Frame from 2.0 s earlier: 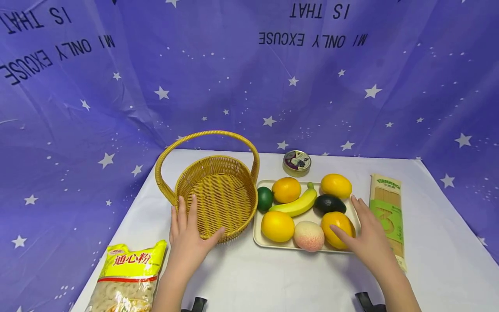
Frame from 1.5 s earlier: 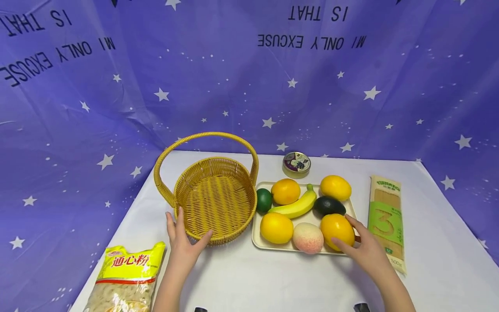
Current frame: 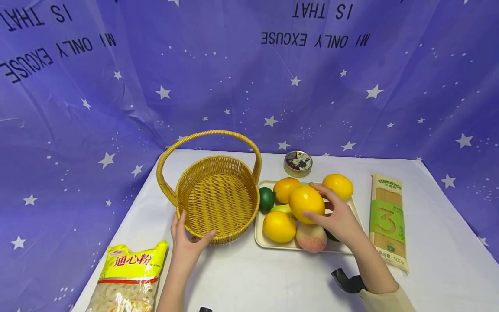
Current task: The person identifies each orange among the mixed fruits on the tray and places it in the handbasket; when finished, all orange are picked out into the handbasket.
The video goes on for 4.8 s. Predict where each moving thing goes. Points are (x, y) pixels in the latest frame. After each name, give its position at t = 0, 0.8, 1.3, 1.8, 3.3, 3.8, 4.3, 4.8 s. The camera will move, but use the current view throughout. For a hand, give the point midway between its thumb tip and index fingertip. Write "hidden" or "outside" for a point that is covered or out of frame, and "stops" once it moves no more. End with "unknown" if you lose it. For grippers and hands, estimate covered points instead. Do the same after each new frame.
orange: (306, 205) (237, 205) (215, 212) (207, 217) stops
right hand: (306, 200) (233, 201) (209, 208) (202, 215) (224, 198) (290, 169) (351, 168) (351, 180)

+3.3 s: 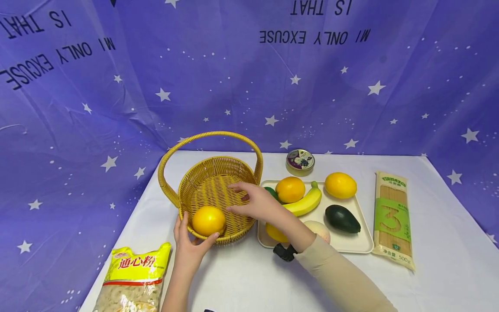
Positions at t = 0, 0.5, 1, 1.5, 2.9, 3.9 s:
orange: (341, 185) (341, 185) (341, 185) (341, 185) (340, 185) (310, 179)
right hand: (226, 198) (291, 169) (353, 166) (354, 178) (340, 179) (308, 173)

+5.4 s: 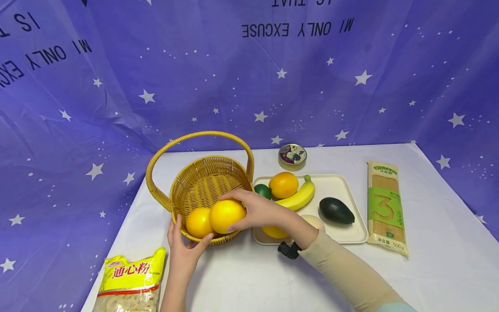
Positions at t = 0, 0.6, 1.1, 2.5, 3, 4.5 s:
right hand: (221, 216) (222, 219) (221, 219) (252, 192) (295, 172) (279, 182)

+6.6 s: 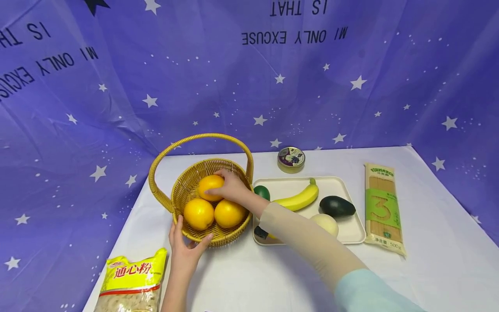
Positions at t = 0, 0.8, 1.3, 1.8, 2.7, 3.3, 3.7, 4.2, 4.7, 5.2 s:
orange: (213, 188) (203, 193) (204, 188) stops
orange: (273, 232) (273, 232) (273, 232) (273, 232) (272, 227) (267, 207) (235, 183) (224, 181) (225, 182) (229, 187)
right hand: (208, 183) (202, 189) (208, 183) (251, 183) (266, 223) (261, 203) (230, 179) (218, 177) (222, 177) (227, 183)

